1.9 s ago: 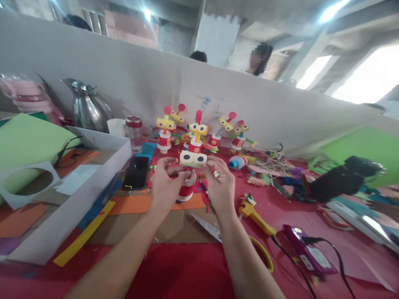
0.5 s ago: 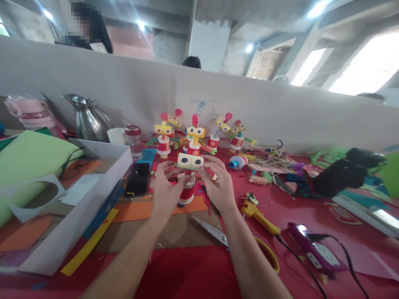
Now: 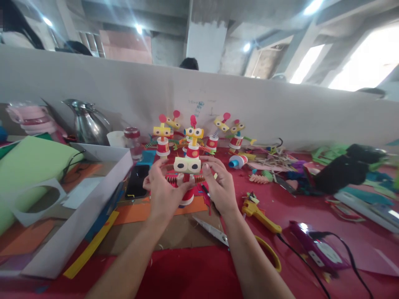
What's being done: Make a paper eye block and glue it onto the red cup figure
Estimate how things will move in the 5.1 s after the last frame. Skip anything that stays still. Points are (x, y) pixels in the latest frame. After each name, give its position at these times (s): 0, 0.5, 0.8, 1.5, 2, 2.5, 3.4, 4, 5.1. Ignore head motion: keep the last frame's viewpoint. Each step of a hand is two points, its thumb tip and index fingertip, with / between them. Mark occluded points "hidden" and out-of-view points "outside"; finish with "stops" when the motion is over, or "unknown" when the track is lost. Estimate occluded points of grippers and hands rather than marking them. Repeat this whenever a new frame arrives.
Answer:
red cup figure with pale yellow eye block: (186, 180) (185, 184) (185, 184) (187, 182) (187, 182) (187, 181) (185, 181) (184, 183) (183, 169)
left hand: (190, 182)/(168, 160) (186, 177)/(157, 152) (125, 169)/(116, 171) (185, 178)/(184, 174) (182, 175)/(184, 177) (182, 176)/(185, 178) (130, 164)/(141, 172) (132, 172)/(131, 170) (190, 183)/(182, 172)
right hand: (204, 165)/(197, 167) (222, 160)/(210, 166) (220, 166)/(215, 170) (193, 174)/(190, 175) (194, 170)/(189, 173) (193, 170)/(191, 176) (195, 171)/(190, 171) (228, 172)/(220, 174) (242, 178)/(232, 189)

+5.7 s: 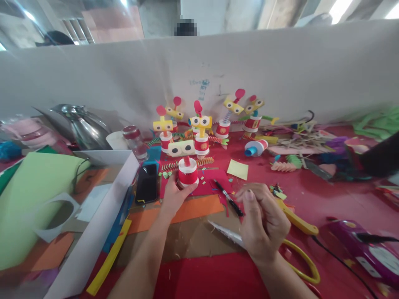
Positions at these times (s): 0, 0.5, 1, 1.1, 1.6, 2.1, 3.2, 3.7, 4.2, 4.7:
red cup figure with pale yellow eye block: (186, 165) (187, 169) (180, 170) (179, 171) (178, 170) (179, 173) (179, 171) (180, 168) stops
left hand: (197, 182)/(186, 170) (197, 184)/(186, 172) (190, 184)/(178, 170) (191, 184)/(178, 171) (190, 186)/(176, 171) (177, 205)/(169, 196) (189, 186)/(176, 174) (187, 182)/(178, 173) (187, 182)/(178, 177) (186, 182)/(178, 177)
right hand: (248, 194)/(239, 204) (243, 194)/(236, 205) (245, 194)/(237, 206) (242, 194)/(236, 209) (238, 197)/(231, 211) (232, 199)/(228, 213) (177, 164)/(168, 153) (176, 160)/(170, 152) (177, 161)/(172, 153) (181, 164)/(188, 147)

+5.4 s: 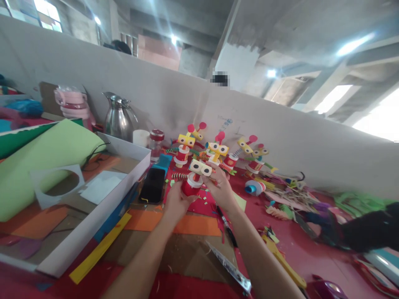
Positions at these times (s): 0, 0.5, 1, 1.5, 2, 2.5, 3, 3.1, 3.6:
left hand: (198, 195)/(189, 188) (197, 195)/(189, 189) (197, 194)/(189, 185) (198, 193)/(191, 182) (197, 195)/(188, 181) (193, 180)/(192, 175) (198, 176)/(194, 173) stops
right hand: (202, 175)/(198, 176) (201, 177)/(196, 178) (205, 174)/(200, 172) (207, 178)/(205, 169) (207, 182)/(210, 173) (206, 172)/(201, 175) (206, 173)/(202, 179) stops

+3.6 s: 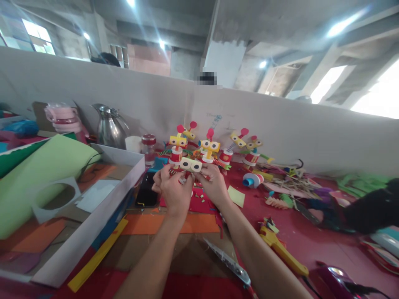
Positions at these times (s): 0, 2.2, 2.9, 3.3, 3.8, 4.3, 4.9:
small green paper spring: hidden hidden hidden hidden (185, 204) (206, 223) (204, 226)
left hand: (189, 175)/(186, 175) (170, 202)/(167, 190) (146, 187)/(146, 183) (171, 181)/(167, 177) (183, 203)/(183, 196) (203, 227)/(202, 215) (203, 225)/(198, 219)
right hand: (195, 173)/(191, 177) (219, 201)/(214, 199) (192, 246)/(189, 254) (190, 243)/(187, 251) (196, 234)/(191, 230) (204, 227)/(204, 220) (206, 228)/(204, 219)

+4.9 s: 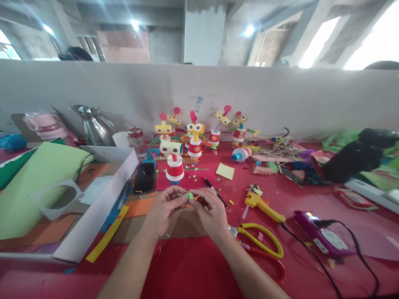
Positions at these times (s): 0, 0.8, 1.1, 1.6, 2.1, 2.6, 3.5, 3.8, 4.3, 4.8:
small green paper spring: (190, 196) (172, 137) (167, 139) (167, 140) (167, 140) (167, 139) (189, 196) (190, 194) (187, 192) (187, 192)
yellow hot glue gun: (261, 203) (261, 203) (261, 203) (261, 203) (261, 203) (261, 203) (261, 203) (261, 203) (256, 199) (264, 184)
left hand: (188, 196)/(185, 192) (172, 185)/(177, 189) (171, 183)/(176, 191) (171, 183)/(175, 191) (172, 184)/(175, 191) (172, 184)/(175, 189) (192, 201)/(192, 189) (193, 199)/(191, 188) (188, 196)/(187, 187) (187, 196)/(186, 188)
right hand: (192, 198)/(189, 191) (175, 136)/(168, 134) (170, 137)/(164, 135) (170, 138)/(162, 136) (171, 140)/(163, 137) (170, 138)/(163, 136) (193, 197)/(195, 188) (238, 205)/(236, 217) (266, 211)/(262, 205) (255, 195)/(256, 201)

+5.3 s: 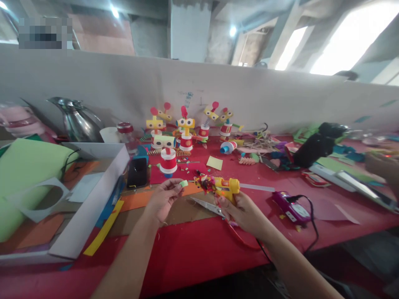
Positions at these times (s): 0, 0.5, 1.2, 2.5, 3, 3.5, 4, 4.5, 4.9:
small green paper spring: (184, 184) (184, 184) (184, 183) (188, 187) (195, 173) (179, 123) (165, 129) (165, 132) (165, 134)
left hand: (183, 186)/(180, 181) (184, 187)/(181, 181) (183, 187)/(180, 181) (188, 191)/(185, 180) (171, 174)/(166, 167) (172, 151)/(167, 150) (171, 148)/(171, 149) stops
right hand: (217, 195)/(226, 211) (212, 199)/(221, 214) (212, 202)/(219, 212) (189, 189)/(182, 187) (197, 171)/(192, 169) (180, 122)/(178, 117) (165, 127)/(165, 124) (167, 131)/(165, 128) (167, 132)/(163, 129)

